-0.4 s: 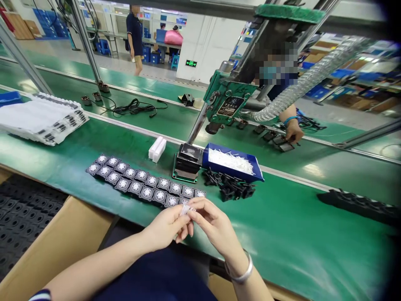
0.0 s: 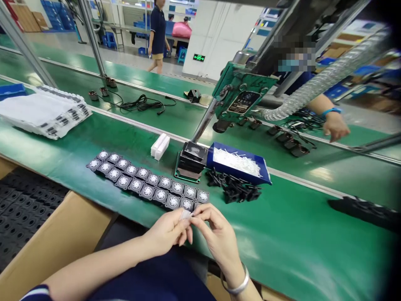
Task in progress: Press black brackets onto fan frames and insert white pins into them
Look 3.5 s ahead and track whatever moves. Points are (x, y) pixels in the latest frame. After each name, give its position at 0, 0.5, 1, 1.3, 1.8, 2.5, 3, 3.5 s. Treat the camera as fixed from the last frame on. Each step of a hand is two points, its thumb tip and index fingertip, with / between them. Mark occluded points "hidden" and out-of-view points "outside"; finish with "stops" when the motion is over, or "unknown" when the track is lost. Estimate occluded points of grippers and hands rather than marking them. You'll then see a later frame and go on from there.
white pin: hidden hidden hidden (203, 214) (209, 204) hidden hidden hidden
left hand: (192, 219)/(189, 229) (193, 216)/(190, 223) (198, 217)/(195, 226) (203, 218)/(199, 228) (196, 217)/(194, 225) (196, 217)/(194, 229) (201, 220)/(199, 232) (195, 215)/(193, 224)
right hand: (192, 216)/(196, 225) (218, 188)/(215, 189) (208, 192)/(213, 195) (204, 213)/(202, 211) (217, 206)/(210, 204) (214, 196)/(210, 191) (201, 216)/(200, 217) (216, 187)/(213, 187)

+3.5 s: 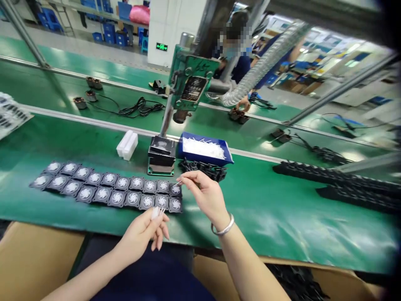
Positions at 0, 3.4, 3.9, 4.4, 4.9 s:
bunch of white pins: (157, 213) (293, 247) (324, 262) (334, 263) (331, 279)
left hand: (164, 214)/(165, 222) (295, 249)/(305, 247) (319, 253)/(335, 260) (327, 257)/(338, 261) outside

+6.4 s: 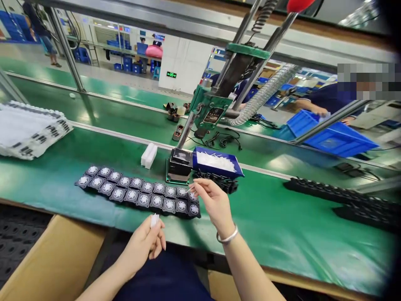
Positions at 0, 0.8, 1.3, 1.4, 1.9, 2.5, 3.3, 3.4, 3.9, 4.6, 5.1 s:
bunch of white pins: (154, 221) (175, 221) (175, 218) (174, 216) (174, 216) (161, 205) (163, 207) (162, 209) (163, 209) (161, 213) (162, 210)
white pin: (191, 184) (189, 199) (186, 198) (185, 201) hidden hidden hidden hidden hidden hidden hidden
white pin: hidden hidden hidden hidden hidden hidden hidden hidden (176, 202) (173, 195) hidden
left hand: (163, 221)/(164, 229) (183, 220)/(182, 232) (181, 216)/(181, 229) (180, 216)/(180, 228) (181, 216)/(179, 231) (167, 203)/(171, 213) (168, 207)/(172, 218) (168, 207)/(172, 218) (169, 208)/(172, 220) (167, 210)/(168, 225) (166, 209)/(167, 225)
right hand: (197, 185)/(195, 182) (191, 196)/(190, 198) (187, 197)/(189, 200) (188, 198)/(191, 200) (179, 213)/(178, 213) (184, 181)/(183, 182) (173, 183)/(177, 186) (174, 184)/(179, 181) (181, 196)/(182, 201) (178, 194)/(175, 194) (170, 203)/(170, 196)

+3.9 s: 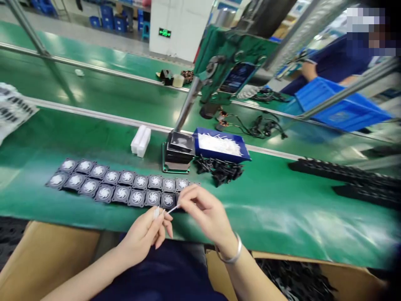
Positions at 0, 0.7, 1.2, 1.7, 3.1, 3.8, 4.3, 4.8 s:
bunch of white pins: (157, 213) (155, 217) (156, 214) (149, 214) (142, 213) (142, 212) (138, 214) (134, 213)
white pin: (173, 209) (168, 196) hidden hidden hidden hidden hidden hidden
left hand: (164, 214)/(169, 224) (162, 216)/(164, 230) (160, 216)/(163, 231) (153, 211)/(159, 224) (144, 213)/(149, 224) (144, 212)/(150, 225) (140, 213)/(142, 235) (136, 213)/(145, 224)
right hand: (180, 201)/(181, 206) (175, 195)/(172, 195) (164, 211)/(164, 202) (161, 175)/(157, 173) (151, 195)/(152, 194) (148, 195)/(153, 191) (134, 214)/(142, 218) (142, 176)/(139, 176)

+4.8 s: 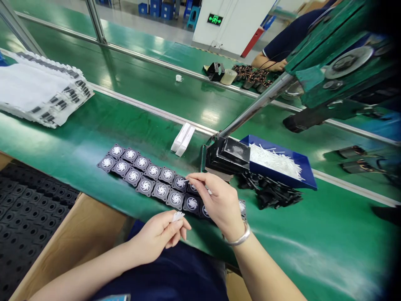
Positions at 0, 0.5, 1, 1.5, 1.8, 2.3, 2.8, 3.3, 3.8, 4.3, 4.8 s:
bunch of white pins: (179, 217) (175, 214) (171, 213) (166, 210) (167, 210) (166, 210) (161, 209) (160, 208) (158, 209) (155, 209) (151, 206)
white pin: hidden hidden (181, 215) (175, 197) hidden hidden hidden hidden hidden hidden hidden
white pin: hidden hidden hidden hidden hidden (175, 209) (164, 169) (165, 170) hidden hidden hidden
left hand: (184, 219)/(187, 230) (181, 215)/(186, 228) (176, 214)/(183, 229) (172, 212)/(177, 223) (173, 212)/(177, 223) (170, 212)/(176, 226) (166, 210)/(171, 222) (165, 210)/(172, 222) (163, 210)/(170, 222) (160, 209)/(166, 226) (155, 208)/(164, 217)
right hand: (194, 181)/(190, 179) (189, 180)/(196, 176) (184, 209)/(191, 217) (179, 196)/(183, 201) (175, 197)/(187, 203) (183, 200)/(183, 207) (169, 167)/(168, 169) (168, 168)/(167, 170) (164, 171)/(170, 173) (159, 205)/(162, 211) (161, 188)/(160, 190)

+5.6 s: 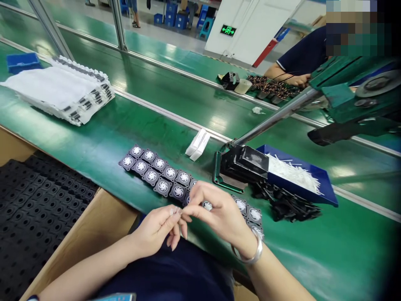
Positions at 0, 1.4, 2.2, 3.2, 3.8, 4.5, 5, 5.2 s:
bunch of white pins: (174, 212) (156, 197) (149, 199) (153, 189) (147, 182) (145, 179) (165, 189) (166, 190)
white pin: hidden (169, 183) (162, 180) hidden hidden hidden hidden hidden
left hand: (180, 212)/(185, 226) (161, 199)/(169, 207) (154, 201)/(162, 208) (151, 184)/(161, 183) (147, 180)/(156, 179) (146, 178)/(155, 178) (162, 183)/(167, 184) (163, 184)/(168, 184)
right hand: (184, 202)/(194, 209) (173, 182)/(174, 186) (165, 180)/(165, 182) (177, 184)/(175, 177) (164, 185)/(166, 176) (175, 171)/(178, 163) (176, 183)/(172, 178) (177, 182)/(173, 177)

